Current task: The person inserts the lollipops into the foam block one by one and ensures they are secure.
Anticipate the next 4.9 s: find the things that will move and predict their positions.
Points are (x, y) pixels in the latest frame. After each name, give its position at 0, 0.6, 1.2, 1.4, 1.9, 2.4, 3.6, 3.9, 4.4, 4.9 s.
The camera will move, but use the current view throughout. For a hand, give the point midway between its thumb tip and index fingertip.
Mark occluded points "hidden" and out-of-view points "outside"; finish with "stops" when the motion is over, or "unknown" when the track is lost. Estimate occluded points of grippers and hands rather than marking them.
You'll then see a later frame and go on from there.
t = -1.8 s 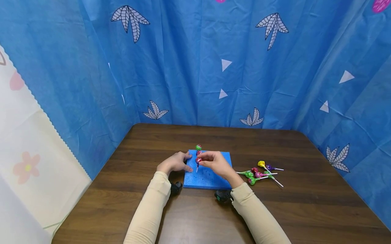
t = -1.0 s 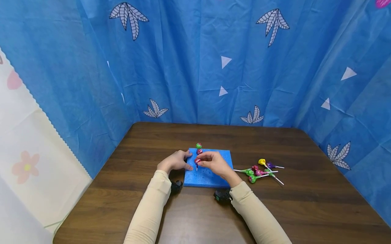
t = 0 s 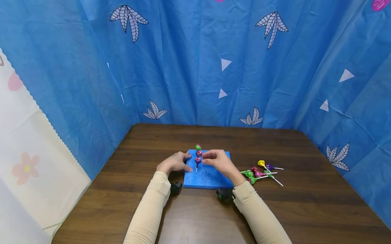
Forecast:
yellow lollipop: (262, 164) (262, 164) (262, 164) (262, 164) (262, 164) (261, 164) (258, 159) (258, 155) (255, 148) (250, 145)
right hand: (201, 159) (226, 149) (248, 149) (253, 151) (262, 156) (263, 162) (260, 159) (260, 154) (256, 147) (251, 142)

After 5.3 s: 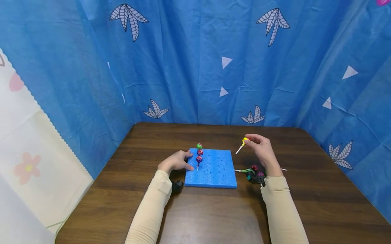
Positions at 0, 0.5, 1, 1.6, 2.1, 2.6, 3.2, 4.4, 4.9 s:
yellow lollipop: (244, 142) (237, 140) (230, 140) (227, 138) (220, 139) (215, 140) (212, 142) (210, 146) (210, 149)
right hand: (246, 138) (239, 137) (231, 138) (228, 136) (221, 137) (217, 138) (214, 141) (212, 145) (211, 147)

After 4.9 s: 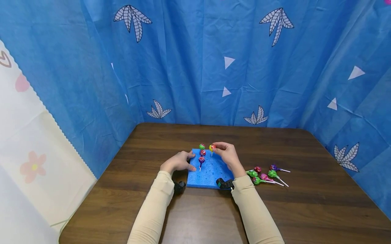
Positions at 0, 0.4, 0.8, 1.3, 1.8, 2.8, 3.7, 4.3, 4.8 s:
purple lollipop: (275, 169) (275, 169) (275, 169) (275, 169) (275, 169) (275, 169) (274, 167) (272, 165) (263, 158)
right hand: (213, 147) (214, 147) (216, 143) (232, 143) (264, 150) (275, 166) (274, 168) (271, 164) (262, 157)

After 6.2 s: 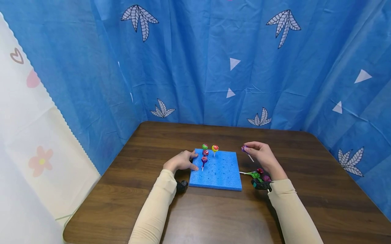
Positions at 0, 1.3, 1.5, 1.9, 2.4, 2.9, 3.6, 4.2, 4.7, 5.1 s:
purple lollipop: (245, 149) (233, 147) (231, 146) (229, 146) (228, 147) (227, 147) (226, 149) stops
right hand: (245, 148) (234, 144) (232, 144) (230, 143) (229, 144) (228, 146) (228, 147) (227, 149) stops

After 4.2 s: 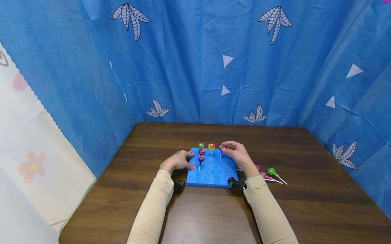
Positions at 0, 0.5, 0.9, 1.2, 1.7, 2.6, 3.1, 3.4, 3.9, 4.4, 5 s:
right hand: (222, 147) (222, 149) (222, 148) (223, 147) (227, 144) (251, 149) (256, 158) (258, 161) (256, 166) stops

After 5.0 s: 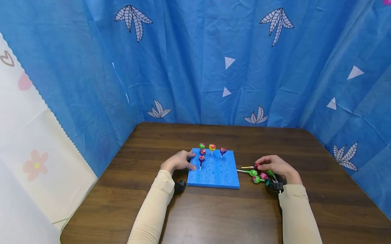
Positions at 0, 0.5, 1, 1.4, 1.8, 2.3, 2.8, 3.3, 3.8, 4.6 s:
dark red lollipop: (257, 167) (256, 164) (254, 161) (251, 156) (249, 153) (246, 150) (242, 147) (239, 144) (233, 144) (220, 146)
right hand: (257, 168) (256, 165) (254, 161) (252, 156) (250, 154) (247, 149) (243, 146) (240, 143) (233, 143) (221, 145)

